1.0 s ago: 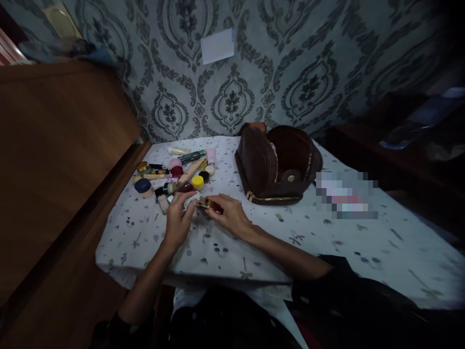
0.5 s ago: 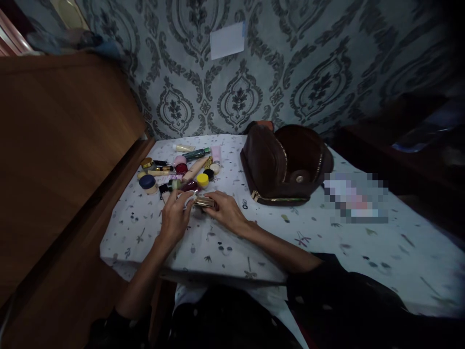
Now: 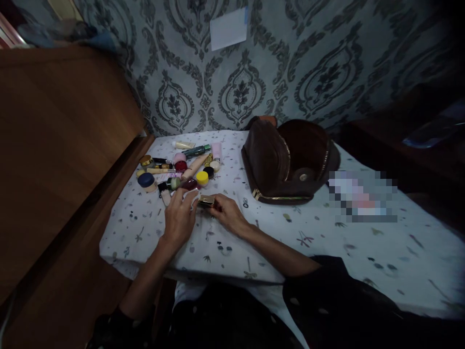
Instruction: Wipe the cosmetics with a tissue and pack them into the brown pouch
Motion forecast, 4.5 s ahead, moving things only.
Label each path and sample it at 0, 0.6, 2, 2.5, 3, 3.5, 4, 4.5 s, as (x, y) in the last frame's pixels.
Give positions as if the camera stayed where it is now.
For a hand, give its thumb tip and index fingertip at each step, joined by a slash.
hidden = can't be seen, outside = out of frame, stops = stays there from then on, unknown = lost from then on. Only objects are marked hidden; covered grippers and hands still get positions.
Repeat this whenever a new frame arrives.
gold and black compact case: (206, 203) (217, 202) (218, 202) (204, 203) (206, 204) (218, 209) (212, 201) (218, 204)
white tissue: (194, 201) (200, 198) (203, 200) (186, 199) (184, 196) (212, 202) (196, 195) (206, 203)
left hand: (197, 199)/(199, 193) (203, 198)/(206, 191) (207, 199)/(210, 191) (189, 200)/(191, 193) (187, 199)/(188, 192) (213, 207)/(217, 198) (200, 197)/(202, 189) (209, 204)/(211, 197)
right hand: (210, 208)/(210, 207) (210, 205)/(210, 200) (211, 206)/(211, 200) (212, 209)/(206, 197) (210, 210)/(204, 196) (210, 212)/(208, 207) (211, 206)/(209, 201) (213, 208)/(208, 192)

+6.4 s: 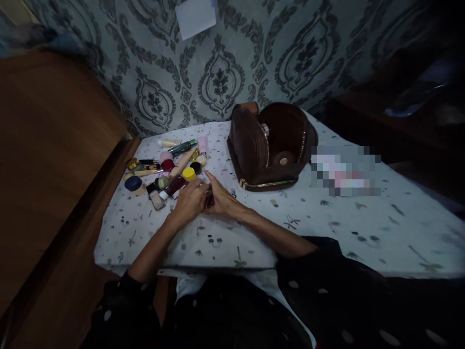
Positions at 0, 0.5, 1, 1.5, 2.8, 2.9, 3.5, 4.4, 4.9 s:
gold and black compact case: (209, 199) (206, 196) (199, 199) (199, 198) (198, 198) (198, 198) (196, 191) (205, 200) (248, 130)
white tissue: hidden hidden (182, 201) (183, 194) (189, 190) (184, 191) (179, 200) (185, 210) (185, 206)
left hand: (204, 193)/(211, 191) (201, 208)/(211, 207) (185, 199)/(191, 196) (187, 192)/(192, 187) (190, 189)/(194, 185) (188, 189)/(191, 186) (186, 186)/(186, 185) (196, 195)/(193, 193) (193, 195)/(191, 190)
right hand: (201, 211)/(203, 170) (201, 214)/(200, 174) (202, 213)/(198, 177) (203, 214)/(199, 178) (202, 213)/(196, 180) (202, 211)/(195, 182) (200, 186)/(203, 192) (215, 203)/(204, 192) (252, 141)/(256, 142)

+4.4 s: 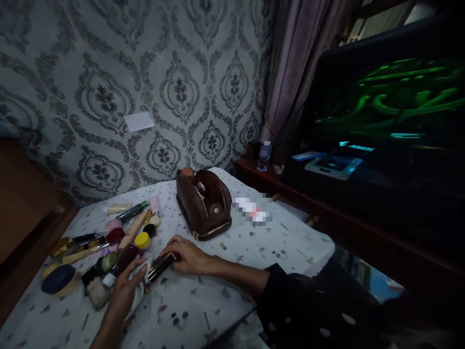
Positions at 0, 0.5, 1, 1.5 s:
gold and black compact case: (161, 267) (185, 197) (202, 179) (201, 185)
white tissue: (138, 289) (138, 284) (145, 287) (152, 287)
left hand: (150, 263)/(147, 262) (147, 265)/(144, 259) (152, 268)/(153, 265) (158, 270)/(158, 268)
right hand: (172, 266)/(159, 257) (189, 204)/(193, 203) (206, 180)/(206, 178) (207, 187)/(204, 178)

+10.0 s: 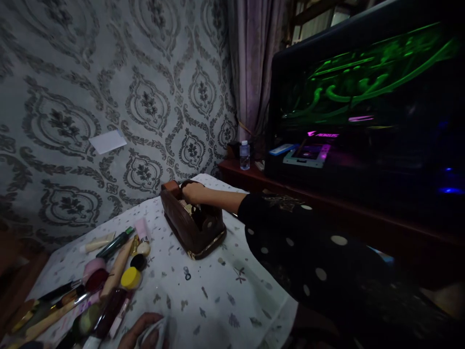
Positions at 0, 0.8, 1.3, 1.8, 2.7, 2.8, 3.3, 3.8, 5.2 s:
white tissue: hidden hidden (137, 319) (137, 313) hidden hidden hidden (124, 323) (128, 332)
small jar with gold lid: (24, 315) (24, 315) (24, 315) (24, 315) (76, 304) (82, 303) (114, 297) (152, 305) (152, 307)
right hand: (187, 198)/(187, 197) (174, 196)/(174, 197) (146, 322)/(146, 312) unknown

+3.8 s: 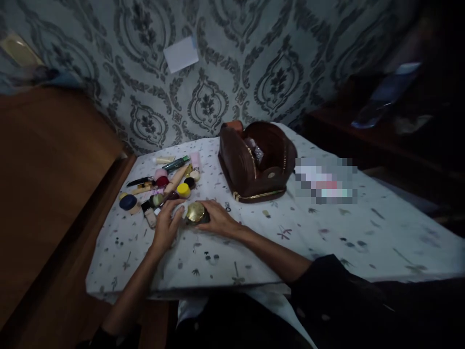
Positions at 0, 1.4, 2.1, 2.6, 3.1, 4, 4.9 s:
white tissue: (179, 212) (181, 218) (187, 222) (187, 215) (189, 215) (177, 224) (194, 215)
left hand: (183, 207)/(186, 203) (184, 214)/(187, 212) (189, 226)/(189, 216) (194, 219)/(196, 211) (191, 202)/(192, 205) (183, 206)/(182, 215) (193, 214)/(196, 207)

